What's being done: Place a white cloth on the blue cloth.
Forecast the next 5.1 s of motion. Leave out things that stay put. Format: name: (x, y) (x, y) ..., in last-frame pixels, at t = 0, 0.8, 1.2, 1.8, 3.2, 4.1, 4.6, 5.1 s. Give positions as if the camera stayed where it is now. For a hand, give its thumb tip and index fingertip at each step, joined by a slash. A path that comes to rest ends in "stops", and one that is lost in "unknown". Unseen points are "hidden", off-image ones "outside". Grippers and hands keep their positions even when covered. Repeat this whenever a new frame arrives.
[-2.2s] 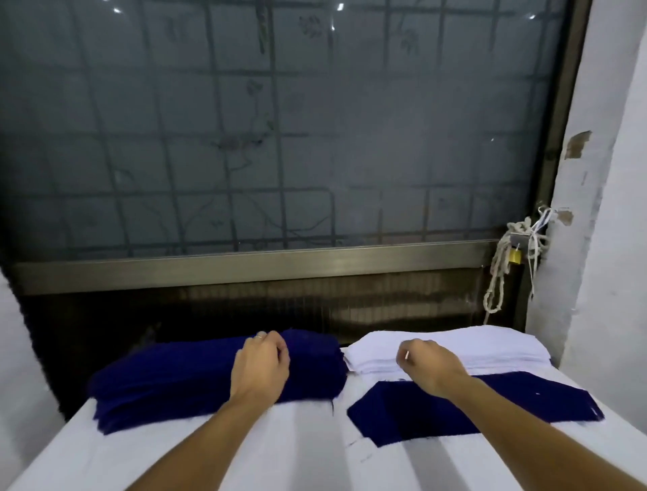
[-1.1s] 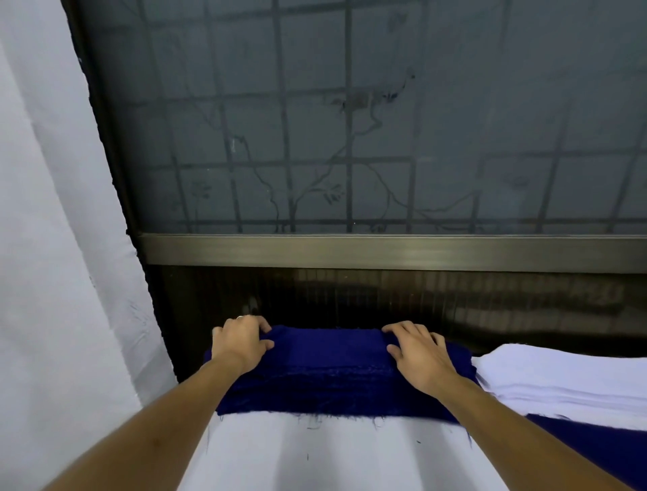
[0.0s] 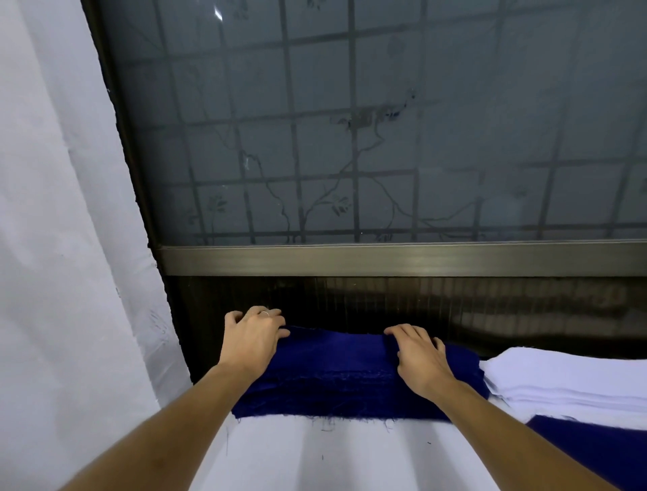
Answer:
blue cloth piece: (339, 351) (332, 341) (364, 368) (423, 483) outside stops
white cloth piece: (602, 375) (602, 375) (602, 375) (602, 375) (602, 375) (602, 375) (623, 381) (626, 382)
left hand: (285, 323)/(288, 321) (280, 291)/(280, 289) (267, 322)/(264, 318) (283, 465)/(281, 479) (386, 409)/(379, 414) (526, 357)/(513, 356) (531, 359)/(521, 352) (536, 354)/(532, 353)
right hand: (400, 356)/(384, 323) (368, 340)/(374, 317) (467, 391)/(478, 402) outside outside (636, 373)/(632, 368) (634, 377)/(631, 368) (632, 378)/(629, 369)

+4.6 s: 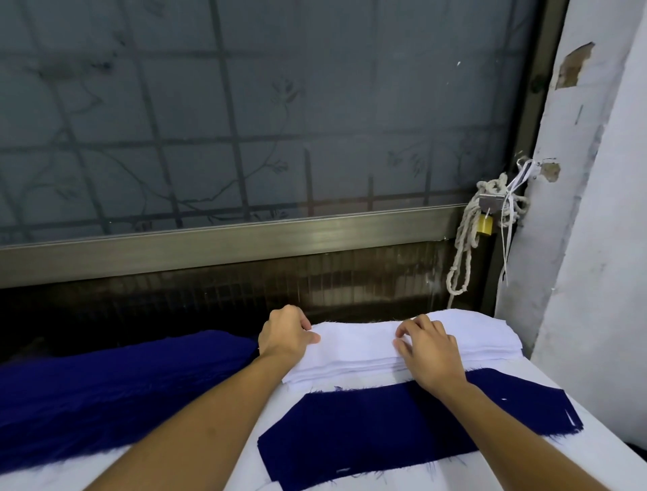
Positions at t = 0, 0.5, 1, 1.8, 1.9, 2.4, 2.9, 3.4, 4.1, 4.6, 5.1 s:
white cloth piece: (399, 338) (400, 338) (404, 338) (352, 342) (326, 363) (213, 462) outside outside outside outside outside
left hand: (316, 335)/(307, 330) (318, 330)/(310, 330) (331, 335)/(335, 330) (281, 315)/(271, 319) (239, 325)/(230, 327) outside outside outside outside outside/(22, 488) (272, 340)/(272, 341)
right hand: (395, 335)/(397, 327) (394, 337)/(396, 328) (394, 338)/(396, 329) (345, 340)/(346, 342) (342, 358)/(345, 361) outside outside outside outside (374, 464)/(369, 467) (387, 349)/(388, 345)

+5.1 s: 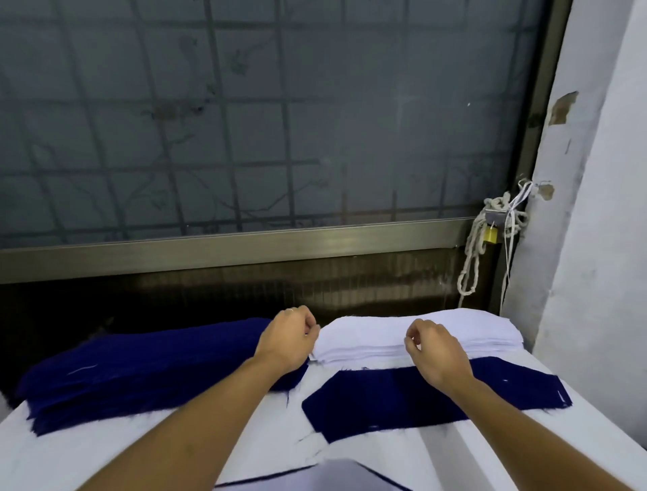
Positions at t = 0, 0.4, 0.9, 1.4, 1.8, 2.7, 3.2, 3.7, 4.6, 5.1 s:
white cloth piece: (414, 329) (414, 329) (416, 330) (418, 328) (425, 326) (367, 312) (279, 355) (244, 457) (251, 485) (252, 482)
left hand: (315, 323)/(314, 325) (344, 324)/(334, 330) (348, 323)/(345, 325) (365, 325)/(363, 323) (381, 329)/(374, 309) (295, 281)/(290, 296) (156, 336)/(134, 356) (87, 469)/outside outside outside
right hand: (407, 335)/(408, 332) (401, 323)/(403, 318) (400, 326)/(403, 319) (388, 328)/(382, 303) (376, 316)/(372, 314) (395, 314)/(399, 319) (377, 366)/(381, 379) (368, 456)/(393, 489) (386, 490)/outside (396, 490)/(380, 490)

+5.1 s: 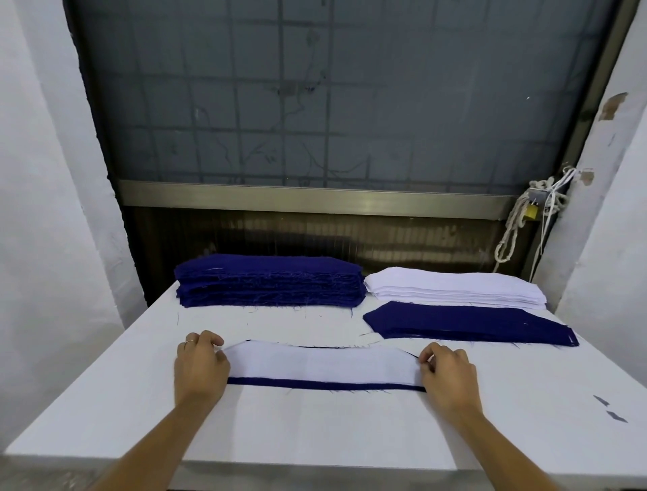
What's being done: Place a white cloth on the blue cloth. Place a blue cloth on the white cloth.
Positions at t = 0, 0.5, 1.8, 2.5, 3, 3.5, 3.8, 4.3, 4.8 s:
blue cloth piece: (269, 265) (269, 265) (279, 263) (287, 259) (303, 293) (320, 354) (320, 367) (320, 369) (326, 368)
left hand: (211, 356)/(217, 344) (219, 336)/(221, 326) (237, 259)/(237, 260) (237, 263)/(232, 259) (234, 287)/(222, 296) (232, 335)/(217, 355) (229, 343)/(216, 358) (228, 348)/(219, 352) (231, 347)/(223, 363)
right hand: (434, 366)/(422, 363) (423, 346)/(414, 347) (330, 258)/(331, 247) (344, 250)/(347, 251) (378, 289)/(383, 297) (403, 347)/(410, 358) (410, 353)/(412, 358) (413, 356)/(420, 358) (421, 361)/(421, 363)

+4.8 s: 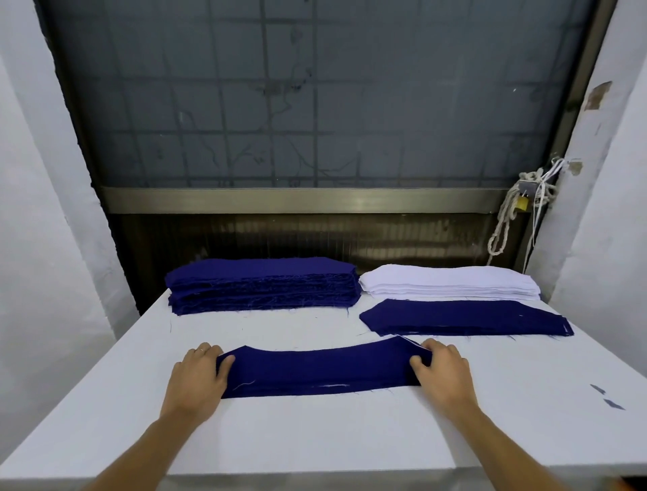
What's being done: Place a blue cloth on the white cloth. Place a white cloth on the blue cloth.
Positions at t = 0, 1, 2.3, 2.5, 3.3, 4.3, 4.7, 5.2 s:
blue cloth piece: (323, 371) (443, 314) (452, 326) (450, 327) (464, 320) stops
blue cloth piece: (261, 269) (261, 269) (261, 269) (261, 269) (261, 269) (263, 269) (250, 264) (249, 262)
left hand: (226, 354)/(219, 371) (364, 280)/(361, 291) (368, 310)/(371, 305) (368, 311)/(372, 299) (231, 256)/(228, 258) (222, 270)/(224, 271) (235, 253)/(235, 246) (200, 233)/(196, 238)
right hand: (419, 358)/(419, 360) (547, 302)/(540, 301) (568, 328)/(562, 307) (557, 323)/(546, 306) (327, 255)/(325, 255) (306, 264)/(302, 249) (250, 259)/(244, 239) (286, 257)/(288, 255)

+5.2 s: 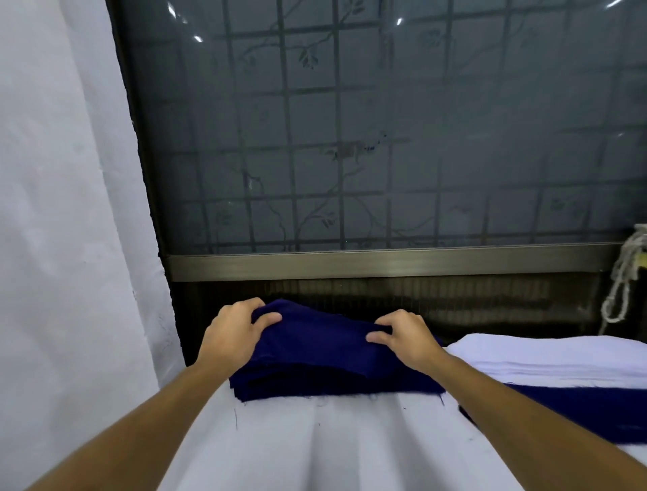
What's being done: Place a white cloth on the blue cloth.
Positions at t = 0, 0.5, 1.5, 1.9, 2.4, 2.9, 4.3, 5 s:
blue cloth piece: (329, 343) (401, 415) outside outside outside outside hidden hidden
left hand: (278, 312)/(272, 317) (297, 376)/(291, 386) (331, 467)/(325, 477) (320, 471)/(315, 470) (324, 458)/(315, 448) (434, 355)/(433, 358) (494, 330)/(485, 329) (509, 328)/(508, 324)
right hand: (371, 337)/(371, 332) (497, 409)/(521, 424) (606, 487)/(588, 479) outside/(596, 481) (611, 483)/(597, 470) (573, 381)/(566, 376) (525, 350)/(524, 345) (516, 332)/(519, 333)

